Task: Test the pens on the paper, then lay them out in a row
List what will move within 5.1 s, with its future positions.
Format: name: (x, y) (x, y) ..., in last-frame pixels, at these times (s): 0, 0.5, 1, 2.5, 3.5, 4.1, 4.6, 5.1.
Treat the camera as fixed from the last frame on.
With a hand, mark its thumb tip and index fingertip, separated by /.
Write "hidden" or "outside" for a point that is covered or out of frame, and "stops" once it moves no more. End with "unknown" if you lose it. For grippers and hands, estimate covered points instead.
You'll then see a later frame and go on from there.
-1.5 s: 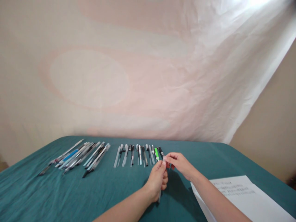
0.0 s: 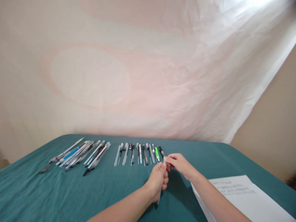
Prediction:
translucent white pen: (162, 180) (162, 182) (163, 184) (163, 183) (160, 160) (158, 158) stops
clear pen cap: (165, 160) (166, 161) (168, 150) (163, 148) stops
left hand: (167, 161)/(167, 169) (167, 160)/(170, 168) (168, 166)/(172, 169) (167, 162)/(170, 166) (166, 160)/(167, 159) (164, 159)/(165, 159) (164, 159)/(165, 160) (161, 158)/(164, 163)
right hand: (165, 158)/(166, 166) (166, 156)/(167, 164) (169, 147)/(168, 149) (170, 160)/(167, 165) (174, 160)/(173, 173) (172, 161)/(169, 170) (172, 163)/(169, 170) (170, 167)/(168, 172)

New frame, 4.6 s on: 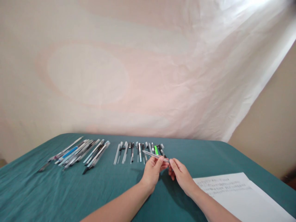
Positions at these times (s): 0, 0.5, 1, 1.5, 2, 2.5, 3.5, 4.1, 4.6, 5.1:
right hand: (171, 160)/(168, 168) (170, 165)/(168, 170) stops

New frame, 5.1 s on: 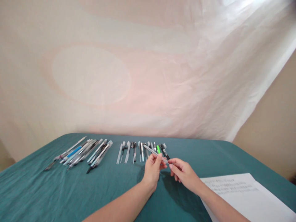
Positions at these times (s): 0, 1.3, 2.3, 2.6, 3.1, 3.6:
translucent white pen: (156, 154) (157, 154) (158, 154) (158, 154) (166, 158) (173, 152)
left hand: (161, 155)/(162, 159) (161, 154)/(162, 160) (162, 155)/(163, 161) (163, 155)/(163, 161) (169, 160)/(170, 165) (176, 172)/(178, 173)
right hand: (171, 165)/(168, 165) (180, 162)/(180, 166) (168, 148)/(166, 149) (167, 149)/(166, 150) (165, 151)/(165, 156) (170, 147)/(171, 150)

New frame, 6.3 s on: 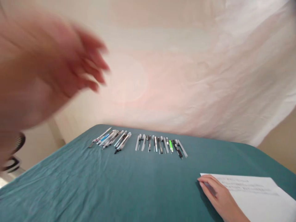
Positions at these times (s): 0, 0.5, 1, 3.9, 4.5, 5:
pile of assorted pens: (114, 139) (114, 139) (114, 139) (111, 143) (111, 145) (110, 146)

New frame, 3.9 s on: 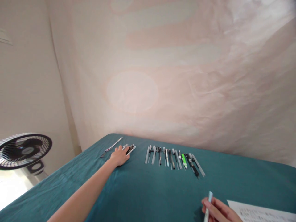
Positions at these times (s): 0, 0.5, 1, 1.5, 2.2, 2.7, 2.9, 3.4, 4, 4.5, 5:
light blue and white pen: hidden hidden (205, 211) (196, 177) (193, 192) (194, 193) (195, 193) (197, 193) (196, 194) (197, 192) (202, 189)
light blue pen cap: hidden hidden (209, 192) (203, 160) (197, 169) (197, 170) (198, 169) (202, 154) (197, 153) stops
left hand: (129, 154)/(129, 147) (132, 154)/(128, 146) (140, 148)/(135, 141) (203, 165)/(206, 175) (198, 170)/(200, 177) (199, 170)/(199, 178) (200, 170)/(201, 179) (201, 177)/(206, 181) (199, 172)/(205, 179) (197, 172)/(202, 175) (199, 169)/(204, 171)

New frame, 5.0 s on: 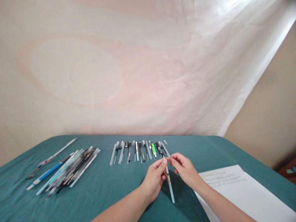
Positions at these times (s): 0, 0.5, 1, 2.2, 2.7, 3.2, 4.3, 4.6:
light blue and white pen: (169, 180) (172, 176) (172, 179) (175, 179) (176, 180) (174, 182) (169, 182) (166, 183)
left hand: (166, 161)/(171, 161) (162, 158)/(165, 155) (162, 159)/(165, 158) (163, 159)/(166, 160) (163, 159)/(166, 162) (163, 158)/(167, 163) (166, 160)/(169, 166) (167, 161)/(170, 164)
right hand: (171, 159)/(169, 162) (169, 166)/(169, 178) (168, 166)/(166, 176) (169, 163)/(166, 172) (170, 164)/(166, 173) (169, 167)/(164, 174) (168, 171)/(167, 176) (170, 164)/(168, 166)

